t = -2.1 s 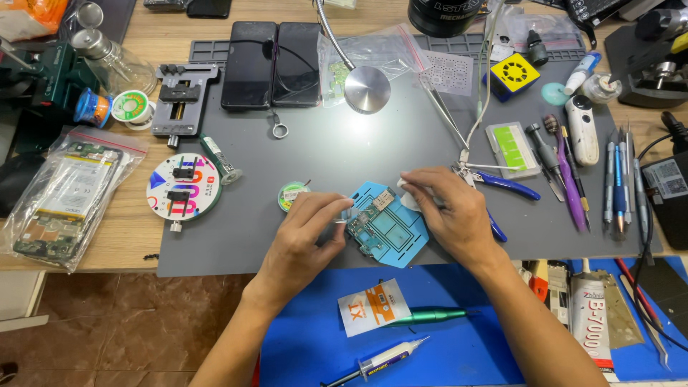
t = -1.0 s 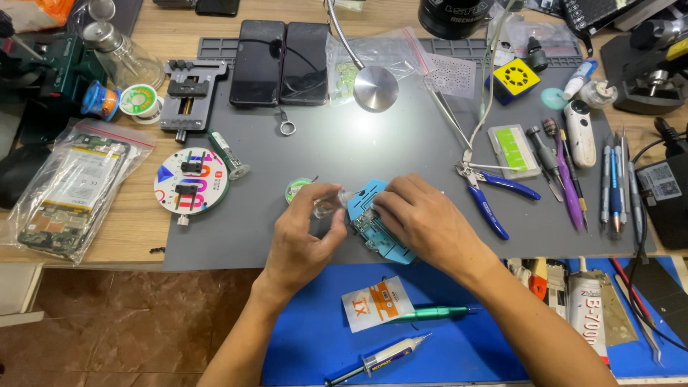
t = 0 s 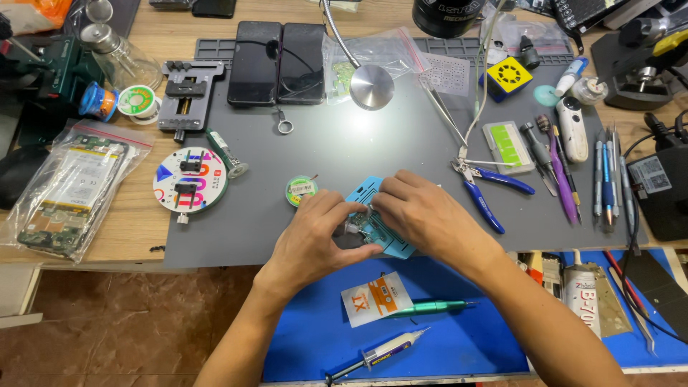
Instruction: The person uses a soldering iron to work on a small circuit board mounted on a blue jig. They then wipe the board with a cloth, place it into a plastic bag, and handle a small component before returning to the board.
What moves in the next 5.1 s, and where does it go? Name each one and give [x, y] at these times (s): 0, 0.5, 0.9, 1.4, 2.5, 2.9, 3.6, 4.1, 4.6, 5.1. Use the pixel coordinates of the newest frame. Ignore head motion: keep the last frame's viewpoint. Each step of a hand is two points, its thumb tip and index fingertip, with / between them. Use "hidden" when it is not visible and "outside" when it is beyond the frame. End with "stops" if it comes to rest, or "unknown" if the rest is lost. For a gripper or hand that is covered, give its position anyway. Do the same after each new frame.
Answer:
white wiping cloth: [371, 207] [371, 208] [387, 198] [373, 208] [426, 196] [423, 195] [376, 202] [371, 211] stops
small clear dropper bottle: [344, 228] [344, 228] [346, 228] [346, 227] [342, 208] [346, 208] [342, 223] stops
left hand: [380, 246]/[364, 210] [376, 246]/[364, 210] [379, 247]/[365, 209] [380, 247]/[366, 210] [355, 213]/[357, 190] [358, 213]/[360, 190] [369, 235]/[362, 210] stops
right hand: [378, 205]/[388, 210] [377, 206]/[385, 208] [393, 199]/[389, 194] [380, 204]/[386, 208] [412, 193]/[411, 183] [416, 192]/[409, 185] [380, 199]/[378, 195] [377, 202]/[383, 207] stops

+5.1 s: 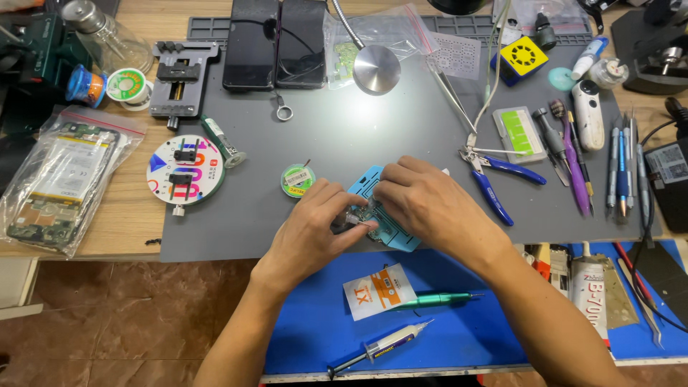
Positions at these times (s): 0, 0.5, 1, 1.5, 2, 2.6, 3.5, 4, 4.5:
white wiping cloth: [373, 202] [418, 177] [420, 183] [418, 181] [403, 187] [375, 199] [430, 200] [404, 203] [432, 157]
small clear dropper bottle: [343, 219] [338, 201] [345, 197] [345, 197] [332, 195] [344, 219] [327, 214] [345, 208] [268, 126]
left hand: [370, 224]/[368, 203] [366, 219]/[353, 180] [355, 205]/[361, 180] [357, 206]/[363, 180] [347, 205]/[339, 178] [368, 226]/[366, 205] [362, 219]/[356, 186] [381, 202]/[370, 198] [294, 129]/[279, 105]
right hand: [378, 197]/[388, 202] [417, 176]/[415, 172] [416, 179]/[412, 174] [412, 180]/[409, 175] [406, 186]/[401, 181] [379, 193]/[385, 196] [453, 167]/[453, 154] [449, 194]/[455, 174] [472, 163]/[482, 151]

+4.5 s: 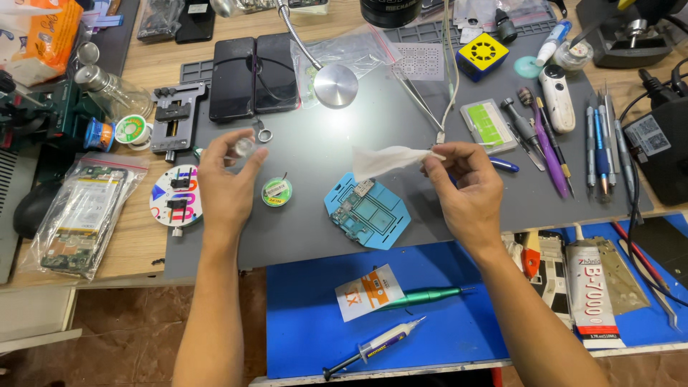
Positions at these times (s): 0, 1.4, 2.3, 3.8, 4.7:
white wiping cloth: [389, 160] [375, 217] [378, 203] [406, 188] [348, 199]
small clear dropper bottle: [240, 151] [250, 160] stops
left hand: [267, 150]/[251, 131] [375, 198]/[383, 186] [373, 211]/[372, 196] [360, 227]/[335, 196] [359, 235]/[333, 208]
right hand: [426, 161]/[435, 149] [390, 206]/[387, 195] [384, 206]/[388, 187] [391, 189]/[395, 170] [347, 197]/[352, 197]

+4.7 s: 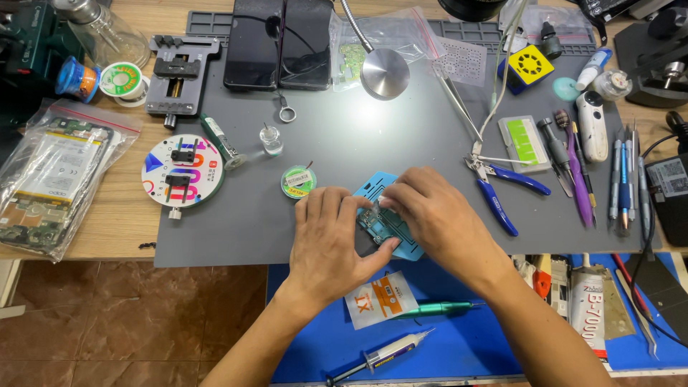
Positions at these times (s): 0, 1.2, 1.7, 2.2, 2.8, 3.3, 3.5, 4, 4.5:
small green circuit board: [371, 220] [379, 214] [381, 148] [374, 114] [379, 116] [380, 116] [380, 116] [379, 115] [376, 125]
white wiping cloth: [385, 202] hidden hidden [465, 149] stops
left hand: [391, 243]/[366, 209] [391, 243]/[372, 208] [383, 192]/[372, 133] [357, 132]/[351, 114] [371, 136]/[373, 119] [370, 140]/[370, 115] [367, 135]/[366, 114] [366, 132]/[367, 113] [375, 122]/[366, 122]
right hand: [384, 199]/[388, 200] [411, 199]/[409, 184] [419, 156]/[423, 140] [406, 120]/[409, 104] [409, 122]/[411, 106] [410, 120]/[413, 105] [412, 120]/[414, 104] [410, 122]/[414, 106] [403, 128]/[403, 112]

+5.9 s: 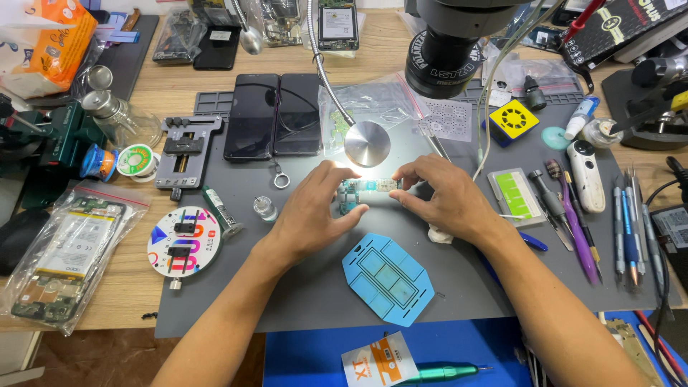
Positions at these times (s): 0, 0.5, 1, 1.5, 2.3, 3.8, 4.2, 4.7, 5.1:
small green circuit board: [362, 188] [365, 188] [365, 194] [366, 196] [369, 225] [384, 274] stops
left hand: [359, 207]/[359, 178] [357, 219]/[351, 186] [361, 225]/[360, 190] [360, 228]/[360, 191] [347, 208]/[364, 198] [333, 275]/[341, 242] [357, 298]/[369, 260] [364, 305]/[372, 262] [366, 297]/[377, 264]
right hand: [395, 194]/[395, 179] [399, 191]/[396, 175] [397, 197]/[395, 182] [400, 200]/[398, 184] [397, 209]/[391, 187] [400, 295]/[401, 270] stops

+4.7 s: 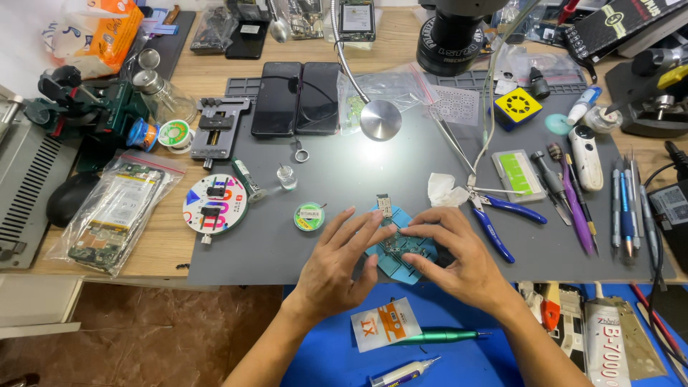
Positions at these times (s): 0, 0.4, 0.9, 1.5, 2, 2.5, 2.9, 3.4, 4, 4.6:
small green circuit board: [390, 234] [392, 232] [394, 231] [397, 225] [395, 227] [402, 221] [405, 216] [413, 207] [395, 168] [392, 168]
blue octagonal jig: [398, 246] [394, 245] [394, 244] [396, 245] [394, 245] [396, 247] [396, 247] [377, 203] [381, 176] [385, 177]
left hand: [373, 255]/[382, 213] [375, 250]/[386, 220] [386, 255]/[394, 232] [366, 234]/[380, 220] [388, 248]/[394, 224] [387, 247]/[385, 222] [418, 290]/[387, 205] [393, 236]/[358, 174] [349, 195]/[354, 160] [379, 208]/[363, 150]
right hand: [404, 256]/[405, 232] [405, 253]/[406, 228] [406, 251]/[408, 226] [407, 246]/[409, 222] [407, 247]/[407, 223] [406, 245]/[412, 219] [410, 242]/[417, 217] [420, 235]/[425, 212] [396, 192]/[406, 174] [415, 157]/[410, 142]

